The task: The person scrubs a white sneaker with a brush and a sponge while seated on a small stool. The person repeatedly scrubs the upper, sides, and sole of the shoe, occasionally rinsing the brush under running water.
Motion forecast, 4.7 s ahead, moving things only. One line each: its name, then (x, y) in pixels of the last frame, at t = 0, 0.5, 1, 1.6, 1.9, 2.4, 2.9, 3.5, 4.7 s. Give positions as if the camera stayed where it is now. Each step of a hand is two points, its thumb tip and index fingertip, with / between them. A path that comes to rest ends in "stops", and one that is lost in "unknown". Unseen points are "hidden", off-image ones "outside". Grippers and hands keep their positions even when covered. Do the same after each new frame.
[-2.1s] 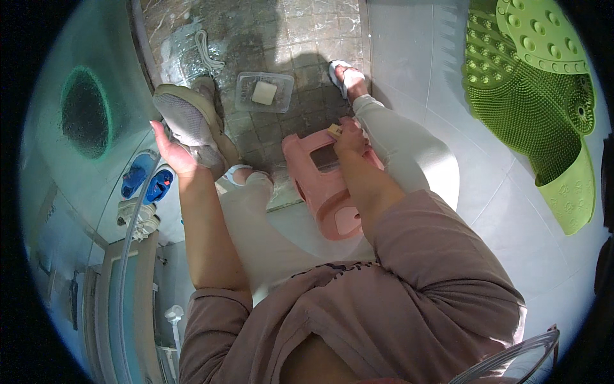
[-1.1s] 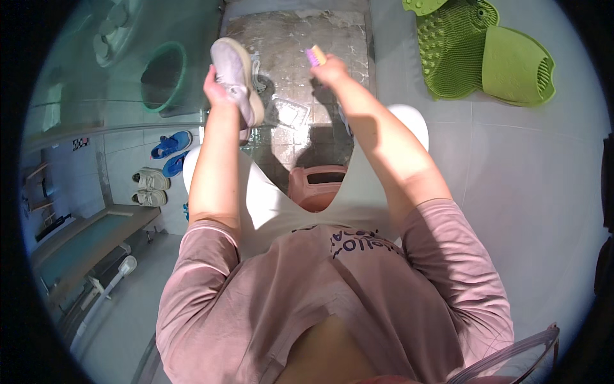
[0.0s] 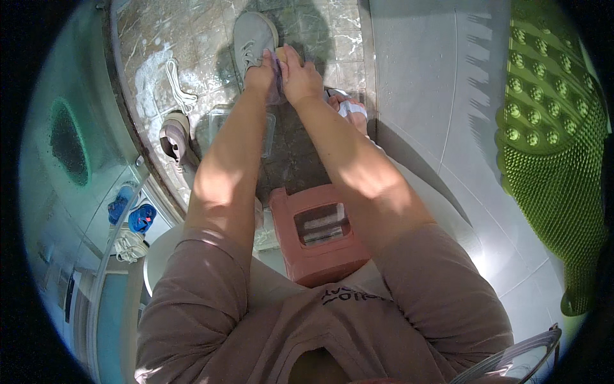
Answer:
white and lavender sneaker: (257, 48) (265, 53) (262, 51) (246, 67) (241, 65) (236, 66) (235, 67) (239, 66) (240, 66)
scrub brush with purple bristles: (281, 58) (284, 53) (285, 58) (270, 68) (280, 76) (265, 71) (259, 71) (264, 53) (266, 48)
left hand: (267, 50)/(259, 74) (276, 52)/(265, 67) (273, 57)/(261, 60) (250, 70)/(250, 74) (249, 63)/(248, 68) (244, 67)/(241, 69) (244, 69)/(240, 74) (245, 68)/(237, 68) (246, 63)/(238, 63)
right hand: (282, 66)/(292, 51) (284, 49)/(291, 43) (287, 56)/(291, 53) (271, 72)/(276, 58) (278, 78)/(284, 62) (266, 77)/(271, 61) (258, 81)/(266, 67) (263, 56)/(270, 44) (269, 37)/(274, 32)

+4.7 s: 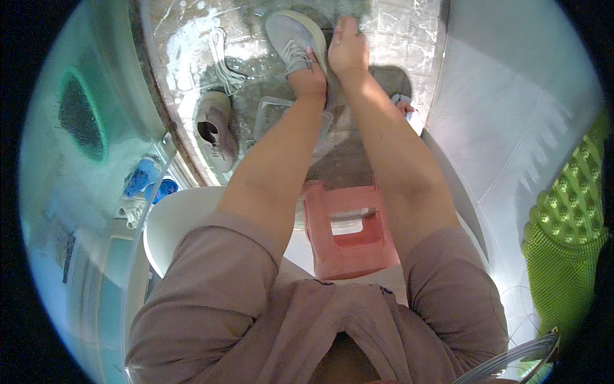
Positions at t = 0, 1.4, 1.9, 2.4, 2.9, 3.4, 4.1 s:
white and lavender sneaker: (299, 48) (299, 52) (302, 49) (301, 47) (306, 52) (321, 48) hidden
scrub brush with purple bristles: (335, 36) (329, 41) (337, 30) (338, 31) (353, 23) (426, 40) hidden
left hand: (308, 48)/(296, 44) (309, 50)/(299, 47) (310, 48)/(298, 43) (311, 50)/(299, 45) (309, 50)/(297, 46) (307, 28)/(315, 44) unknown
right hand: (342, 26)/(345, 20) (329, 36)/(334, 22) (333, 30)/(338, 19) (335, 30)/(340, 23) (353, 19)/(360, 12) (420, 12)/(427, 29) unknown

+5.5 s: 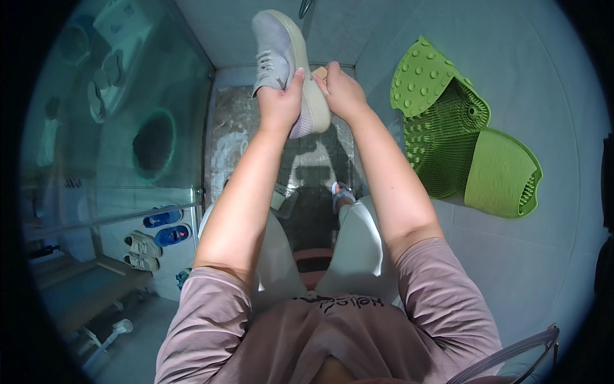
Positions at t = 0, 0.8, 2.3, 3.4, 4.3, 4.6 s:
white and lavender sneaker: (290, 69) (306, 100) (294, 91) (298, 91) (281, 59) (275, 67)
scrub brush with purple bristles: (320, 77) (308, 78) (304, 80) (318, 92) (362, 72) (356, 71)
left hand: (301, 74)/(289, 64) (308, 83)/(310, 77) (295, 82)/(291, 75) (301, 84)/(296, 76) (284, 68)/(286, 60) (281, 71)/(282, 63)
right hand: (315, 74)/(330, 72) (305, 72)/(317, 61) (309, 69)/(321, 66) (317, 77)/(327, 77) (390, 45)/(354, 52) (392, 34)/(348, 45)

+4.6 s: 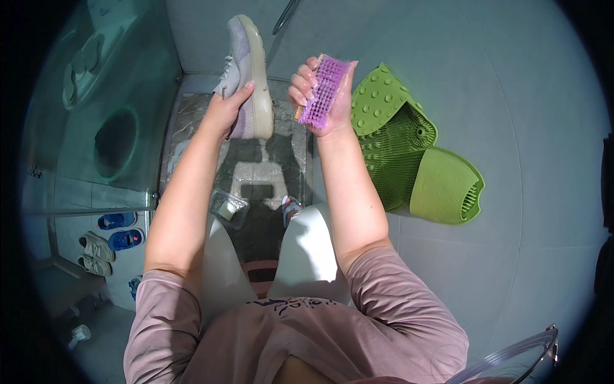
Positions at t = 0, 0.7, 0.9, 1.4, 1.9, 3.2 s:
white and lavender sneaker: (248, 79) (233, 92) (235, 100) (225, 99) (227, 97) (230, 107)
scrub brush with purple bristles: (322, 91) (291, 149) (277, 154) (269, 165) (268, 164) (272, 184)
left hand: (253, 83)/(254, 75) (218, 75)/(230, 80) (214, 78)/(230, 82) (195, 80)/(221, 79) (191, 77)/(219, 72) (196, 91)/(229, 79)
right hand: (359, 61)/(318, 67) (284, 139)/(285, 145) (271, 148)/(272, 154) (260, 162)/(260, 165) (258, 156)/(261, 163) (314, 119)/(312, 121)

